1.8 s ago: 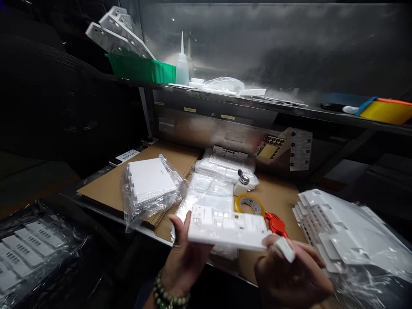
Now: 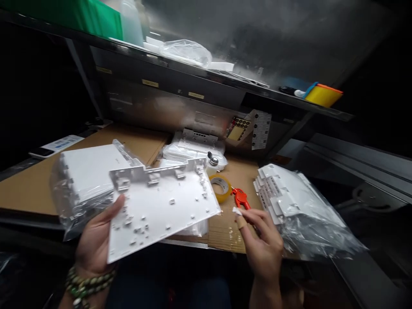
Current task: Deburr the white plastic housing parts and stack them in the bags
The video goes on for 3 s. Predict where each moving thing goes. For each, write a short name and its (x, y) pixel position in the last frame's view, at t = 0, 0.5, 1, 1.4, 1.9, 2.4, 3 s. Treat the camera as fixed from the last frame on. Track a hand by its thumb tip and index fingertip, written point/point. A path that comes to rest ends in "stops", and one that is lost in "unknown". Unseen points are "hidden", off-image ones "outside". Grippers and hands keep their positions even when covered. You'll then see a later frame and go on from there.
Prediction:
white plastic housing panel: (164, 209) (154, 218) (167, 227) (181, 238) (200, 244) (198, 243) (197, 242)
small white wiping pad: (237, 211) (225, 214) (230, 192) (232, 190) (197, 196) (200, 191) (211, 184)
left hand: (128, 196)/(148, 188) (118, 211)/(131, 201) unknown
right hand: (239, 218)/(236, 212) (232, 219)/(226, 214) (233, 196)/(228, 189) (235, 195)/(233, 190) (207, 204)/(200, 195) (210, 197)/(203, 189) (217, 186)/(213, 180)

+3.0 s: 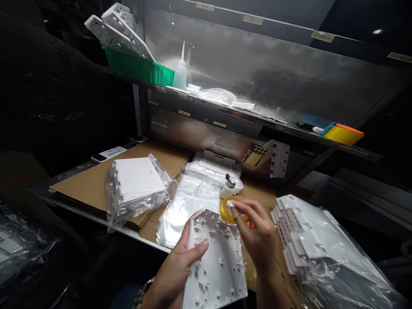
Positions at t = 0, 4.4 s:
clear plastic bag: (187, 204) (196, 218)
left hand: (209, 235)/(195, 215) (196, 224)/(194, 223)

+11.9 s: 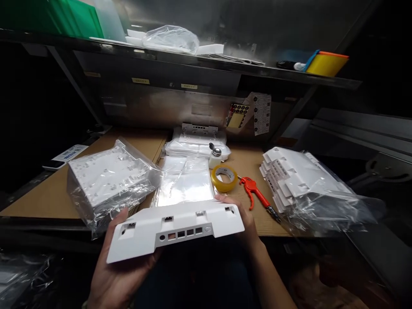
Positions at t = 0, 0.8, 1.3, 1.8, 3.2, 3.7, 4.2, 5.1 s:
white plastic housing panel: (177, 229) (188, 207) (182, 218) hidden (152, 213) (152, 209) (151, 208) (161, 205)
small white wiping pad: hidden hidden hidden hidden (219, 152) (217, 151) (191, 177) (191, 185)
left hand: (128, 213)/(148, 202) (143, 233)/(140, 232) unknown
right hand: (222, 214)/(221, 199) (244, 210)/(234, 200) (241, 226)/(238, 210) (241, 211)/(236, 202) (217, 151)/(217, 151) (217, 148)/(217, 150) (195, 179)/(191, 179) (193, 186)/(192, 188)

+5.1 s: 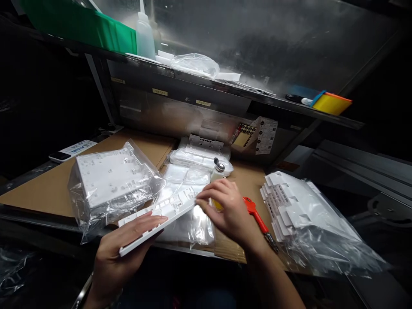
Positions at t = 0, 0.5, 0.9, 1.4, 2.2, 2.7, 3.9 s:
white plastic housing panel: (162, 216) (173, 214) (177, 212) (199, 202) (191, 205) (172, 208) (170, 237)
small white wiping pad: (196, 201) (226, 186) (235, 191) (232, 226) (164, 253) (231, 218) (241, 197)
left hand: (158, 231)/(165, 224) (157, 229)/(160, 221) (159, 224)/(162, 218) (125, 216)/(165, 187) (177, 209)/(157, 185) (133, 213)/(132, 188) (123, 247)/(124, 208)
right hand: (197, 202)/(196, 204) (227, 187)/(226, 188) (239, 195)/(234, 192) (234, 229)/(232, 223) (174, 255)/(168, 250) (230, 227)/(226, 222) (244, 201)/(239, 196)

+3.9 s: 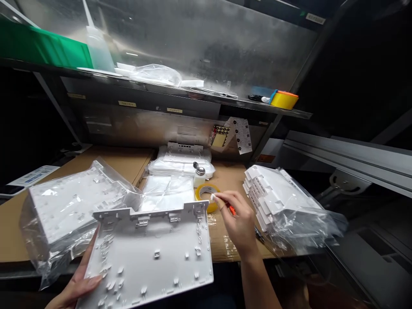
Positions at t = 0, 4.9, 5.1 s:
white plastic housing panel: (151, 255) outside (201, 307)
left hand: (92, 281)/(92, 236) outside/(117, 304) (163, 282)/(174, 273)
right hand: (217, 200)/(211, 196) (221, 232)/(215, 227) (248, 272)/(229, 269)

